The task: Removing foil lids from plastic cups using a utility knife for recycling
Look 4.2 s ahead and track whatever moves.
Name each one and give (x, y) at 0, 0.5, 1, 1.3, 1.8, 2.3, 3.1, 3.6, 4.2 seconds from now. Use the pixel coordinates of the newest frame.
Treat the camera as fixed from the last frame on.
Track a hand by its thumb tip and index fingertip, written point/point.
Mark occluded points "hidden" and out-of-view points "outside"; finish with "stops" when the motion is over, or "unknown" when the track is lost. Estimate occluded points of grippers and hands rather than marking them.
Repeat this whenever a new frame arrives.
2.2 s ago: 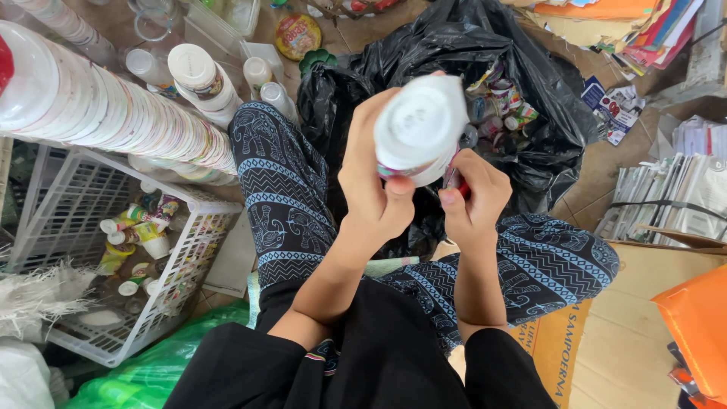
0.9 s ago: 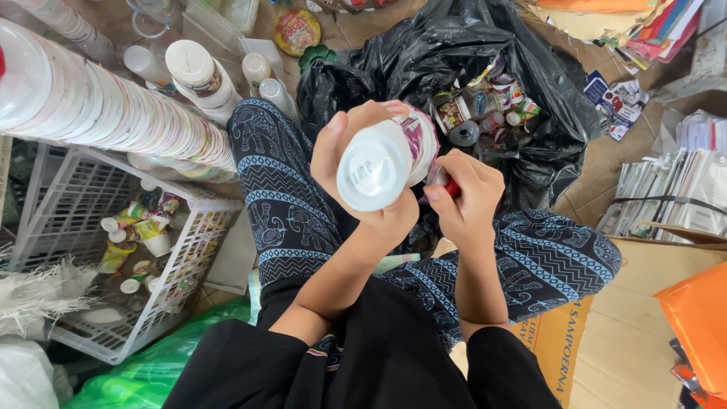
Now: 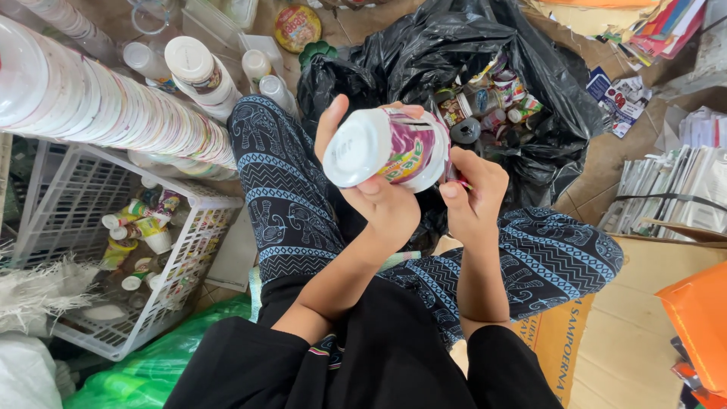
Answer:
purple and white plastic cup: (389, 149) (382, 156) (391, 164) (390, 151) (406, 156) (402, 151) (418, 150) (406, 139) (399, 138)
left hand: (369, 190)/(339, 108) (360, 197)/(340, 104) (368, 206)/(343, 108) (366, 193)/(367, 134) (370, 189)/(362, 93) (372, 165)/(360, 120) (375, 168)/(399, 77) (370, 152)/(383, 85) (359, 150)/(376, 86)
right hand: (444, 186)/(438, 171) (445, 187)/(433, 170) (449, 192)/(437, 167) (453, 186)/(439, 172) (463, 178)/(448, 167) (473, 177)/(451, 170) (489, 172)/(461, 180) (481, 161)/(449, 157) (470, 157)/(442, 160)

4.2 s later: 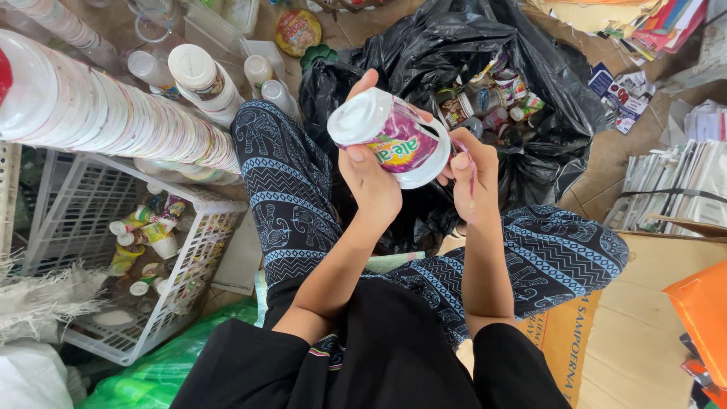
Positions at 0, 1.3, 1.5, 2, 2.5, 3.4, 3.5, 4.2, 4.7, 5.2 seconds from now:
purple and white plastic cup: (391, 137) (361, 129) (351, 123) (347, 97) (362, 138) (384, 178) (381, 178) (412, 185) (414, 176) (407, 174)
red utility knife: hidden (448, 139) (433, 147) (417, 143) (460, 182) (463, 197) (460, 200) (491, 191) (482, 184) (487, 177)
left hand: (350, 151)/(367, 87) (307, 127)/(357, 94) (303, 120)/(342, 71) (349, 118)/(350, 61) (412, 164)/(323, 64) (435, 184)/(318, 112) (433, 179)/(317, 111) (463, 190)/(354, 120) (462, 184)/(363, 102) (447, 180)/(366, 95)
right hand: (462, 156)/(435, 159) (444, 142)/(437, 111) (410, 138)/(406, 104) (420, 130)/(414, 94) (445, 189)/(434, 170) (452, 207)/(445, 176) (448, 211)/(441, 180) (487, 200)/(469, 166) (494, 180)/(467, 159) (473, 166)/(467, 161)

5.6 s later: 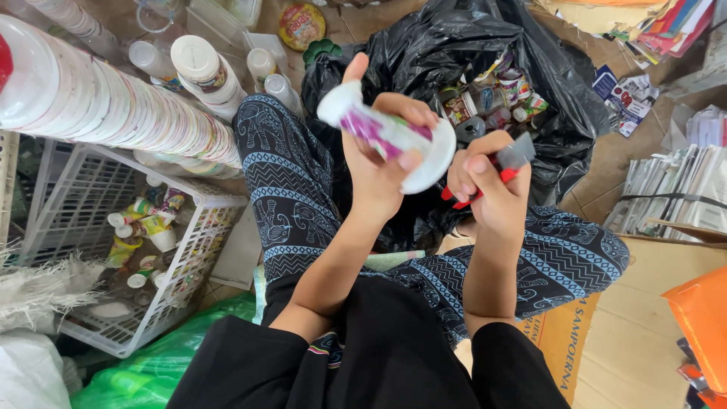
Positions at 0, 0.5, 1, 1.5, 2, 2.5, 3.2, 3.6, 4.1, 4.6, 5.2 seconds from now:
purple and white plastic cup: (389, 134) (382, 89) (434, 104) (422, 140) (404, 146) (412, 160) (406, 154) (411, 163) (419, 175) (432, 177) (420, 123)
red utility knife: (502, 170) (489, 146) (500, 154) (497, 167) (484, 179) (472, 180) (458, 176) (468, 182) (480, 188) (497, 189) (482, 170)
left hand: (423, 157)/(396, 82) (379, 112)/(372, 65) (402, 152)/(419, 62) (428, 178)/(425, 97) (402, 188)/(414, 96) (412, 174)/(424, 119) (378, 182)/(413, 116) (389, 199)/(420, 121) (398, 226)/(427, 132) (394, 237)/(443, 130) (381, 107)/(426, 91)
right hand: (475, 157)/(468, 166) (444, 136)/(459, 118) (469, 125)/(481, 124) (479, 157)/(470, 144) (485, 180)/(468, 166) (455, 181)/(457, 130) (431, 181)/(433, 161) (436, 173)/(449, 187) (445, 181)/(462, 202) (462, 181)/(474, 200) (453, 145)/(454, 162)

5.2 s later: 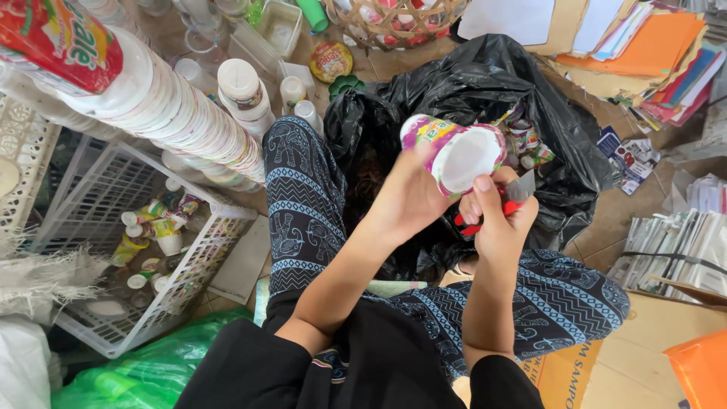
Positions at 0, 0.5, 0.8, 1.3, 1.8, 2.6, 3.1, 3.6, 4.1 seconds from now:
purple and white plastic cup: (454, 152) (449, 135) (444, 144) (442, 145) (444, 144) (436, 150) (428, 152) stops
red utility knife: (508, 202) (499, 205) (491, 214) (489, 208) (493, 201) (498, 192) (504, 183) (506, 177) (508, 174)
left hand: (423, 134)/(463, 125) (442, 128)/(473, 93) (431, 125)/(458, 103) (425, 119)/(453, 106) (426, 114)/(449, 105) (419, 117)/(439, 110) (420, 121)/(432, 115) (429, 123)/(428, 119) (433, 130)/(425, 119)
right hand: (482, 176)/(481, 191) (498, 206)/(488, 221) (470, 213)/(472, 207) (464, 203)/(475, 185) (462, 195)/(480, 188) (462, 184)/(488, 179) (464, 169)/(493, 172) (468, 161)/(497, 167) (470, 156)/(500, 163)

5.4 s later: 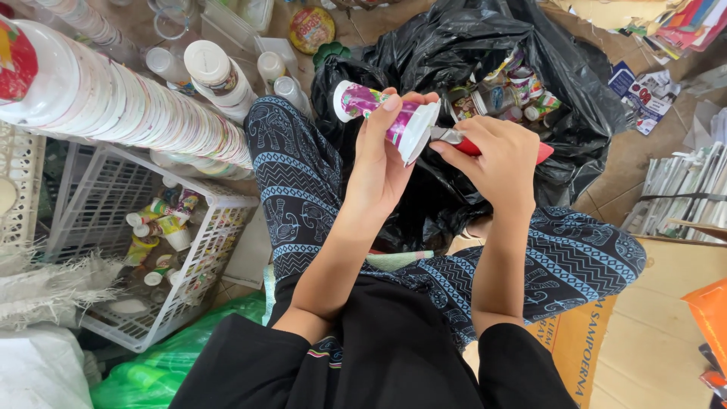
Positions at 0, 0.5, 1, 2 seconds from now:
purple and white plastic cup: (389, 117) (384, 115) (385, 118) (369, 111)
red utility knife: (471, 144) (470, 140) (458, 146) (446, 136)
left hand: (393, 101)/(396, 92) (376, 90)/(387, 96) (377, 91)/(390, 99) (374, 94)/(361, 86)
right hand: (433, 139)/(461, 136) (423, 153)/(449, 121) (433, 123)/(436, 131) (413, 121)/(419, 122)

